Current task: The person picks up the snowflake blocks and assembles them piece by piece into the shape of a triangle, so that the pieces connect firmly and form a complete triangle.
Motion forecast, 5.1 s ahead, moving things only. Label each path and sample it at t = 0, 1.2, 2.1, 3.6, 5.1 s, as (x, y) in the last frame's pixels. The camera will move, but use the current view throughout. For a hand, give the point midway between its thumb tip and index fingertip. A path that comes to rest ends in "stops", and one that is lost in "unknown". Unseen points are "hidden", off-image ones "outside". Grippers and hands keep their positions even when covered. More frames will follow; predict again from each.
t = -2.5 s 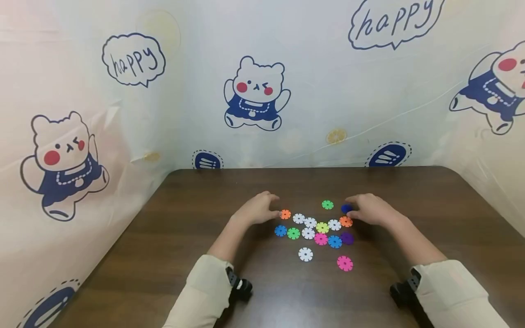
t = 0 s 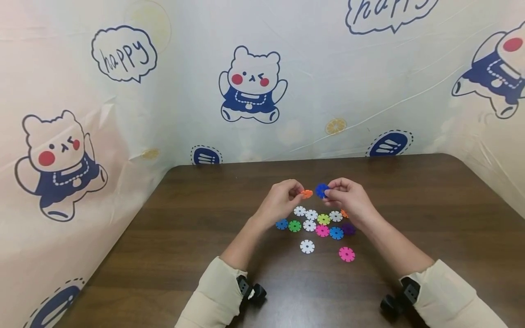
orange snowflake block: (307, 194) (306, 191) (296, 185) (295, 186) (301, 192)
dark blue snowflake block: (322, 191) (314, 191) (305, 185) (304, 185) (310, 192)
orange snowflake block: (345, 214) (345, 214) (345, 214) (346, 209) (327, 192)
left hand: (297, 197) (297, 194) (287, 188) (285, 189) (290, 195)
right hand: (320, 191) (310, 191) (327, 198) (344, 207) (323, 192)

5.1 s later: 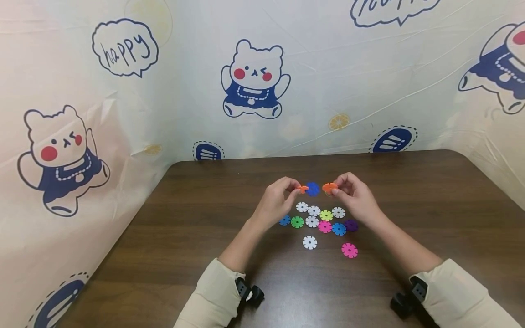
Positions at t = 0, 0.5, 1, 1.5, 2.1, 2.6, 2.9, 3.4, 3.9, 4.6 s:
orange snowflake block: (330, 189) (327, 190) (323, 189) (326, 187) (322, 194) (318, 194) (316, 194) stops
purple snowflake block: (351, 225) (351, 225) (351, 225) (351, 225) (351, 225) (351, 225) (351, 225) (351, 225) (350, 222) (336, 198)
left hand: (293, 192) (295, 193) (294, 192) (296, 192) (307, 195) (307, 196) (305, 196) stops
right hand: (326, 189) (323, 191) (319, 191) (322, 189) (317, 194) (316, 196) (327, 206) (342, 226) (342, 222) (334, 199)

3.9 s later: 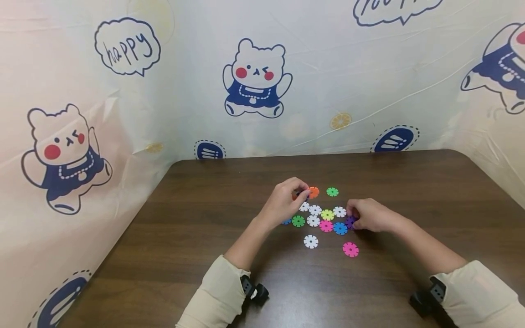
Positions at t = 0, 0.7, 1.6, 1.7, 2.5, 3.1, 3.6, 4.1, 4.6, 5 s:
purple snowflake block: (351, 221) (338, 198) (329, 194) (329, 194) (323, 197) (321, 195) (320, 192) (315, 192) stops
right hand: (344, 222) (335, 199) (326, 192) (326, 192) (318, 195) (324, 189) (334, 182) (326, 186) (326, 192) (330, 190)

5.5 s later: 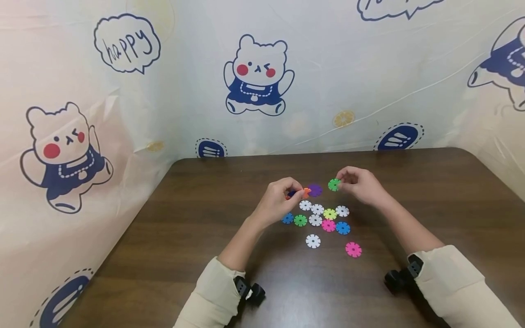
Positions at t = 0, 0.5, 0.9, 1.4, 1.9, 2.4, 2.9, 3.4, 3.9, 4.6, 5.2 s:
orange snowflake block: hidden hidden hidden hidden hidden (286, 192) (304, 154) (318, 146) (307, 141) (299, 146) (295, 147)
dark blue snowflake block: (292, 193) (292, 193) (293, 193) (292, 196) (295, 193) (303, 178) (311, 164) (320, 158) (307, 152) (300, 154) (298, 156)
orange snowflake block: (307, 192) (307, 193) (308, 193) (310, 195) (312, 195) (309, 194) (319, 173) (321, 169) (307, 164) (299, 164) (299, 165)
purple snowflake block: (314, 190) (315, 191) (317, 191) (319, 193) (320, 196) (319, 195) (325, 183) (322, 182) (308, 175) (300, 174) (300, 175)
green snowflake block: (334, 184) (332, 187) (331, 188) (331, 189) (330, 194) (330, 192) (331, 190) (324, 189) (308, 185) (300, 184) (302, 185)
left hand: (297, 195) (298, 195) (299, 195) (301, 198) (304, 196) (299, 188) (285, 173) (310, 191) (297, 184) (291, 180) (292, 183)
right hand: (331, 183) (329, 188) (328, 188) (327, 190) (320, 202) (321, 199) (321, 195) (313, 194) (317, 195) (334, 209) (339, 207)

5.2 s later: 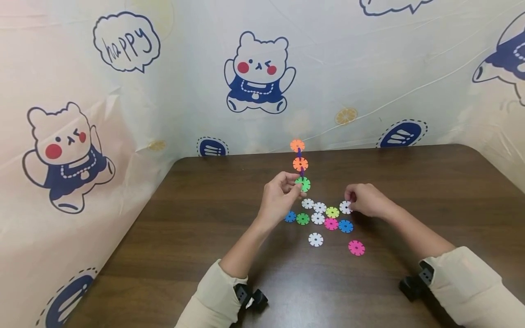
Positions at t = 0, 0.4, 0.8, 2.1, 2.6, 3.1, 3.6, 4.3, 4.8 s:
orange snowflake block: (297, 146) (301, 148) (299, 151) (304, 157) (303, 161) (299, 169) (294, 177) (286, 176) (287, 176)
dark blue snowflake block: (299, 155) (303, 157) (302, 160) (306, 165) (306, 168) hidden hidden hidden hidden
orange snowflake block: (300, 164) (303, 168) (302, 170) (308, 174) (307, 176) hidden hidden hidden hidden
purple snowflake block: (302, 174) (305, 178) (305, 180) (311, 185) (311, 185) hidden hidden hidden hidden
green snowflake block: (304, 184) (306, 188) (307, 190) (314, 195) (314, 194) (307, 198) (301, 199) hidden hidden
white snowflake block: (345, 207) (341, 199) (334, 194) (323, 193) (325, 192) (322, 196) (320, 197) (311, 193) (311, 193)
left hand: (294, 182) (296, 185) (297, 187) (303, 191) (301, 188) (314, 197) (309, 197) (300, 194) (300, 194)
right hand: (341, 205) (337, 198) (331, 196) (321, 195) (321, 193) (318, 197) (323, 201) (344, 245) (349, 251)

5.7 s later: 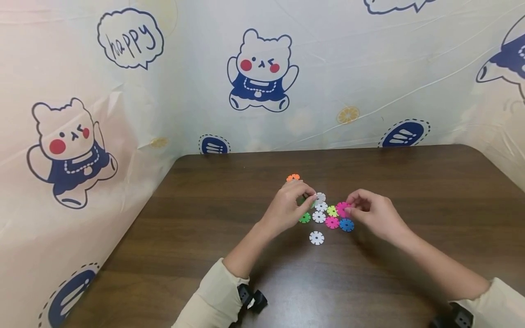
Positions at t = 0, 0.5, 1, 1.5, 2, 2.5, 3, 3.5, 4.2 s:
orange snowflake block: (293, 178) (294, 178) (297, 175) (293, 168) (295, 166) (289, 168) (282, 168) stops
orange snowflake block: hidden hidden hidden (304, 182) (303, 179) (299, 179) (292, 177) (292, 178) hidden
green snowflake block: hidden (306, 202) (307, 203) (306, 206) (305, 203) (301, 200) (295, 197) stops
pink snowflake block: (344, 210) (339, 201) (336, 202) (333, 200) (332, 199) (328, 195) (322, 190) stops
right hand: (341, 210) (335, 200) (332, 201) (327, 199) (328, 194) (330, 195) (336, 211) (337, 220) (340, 225)

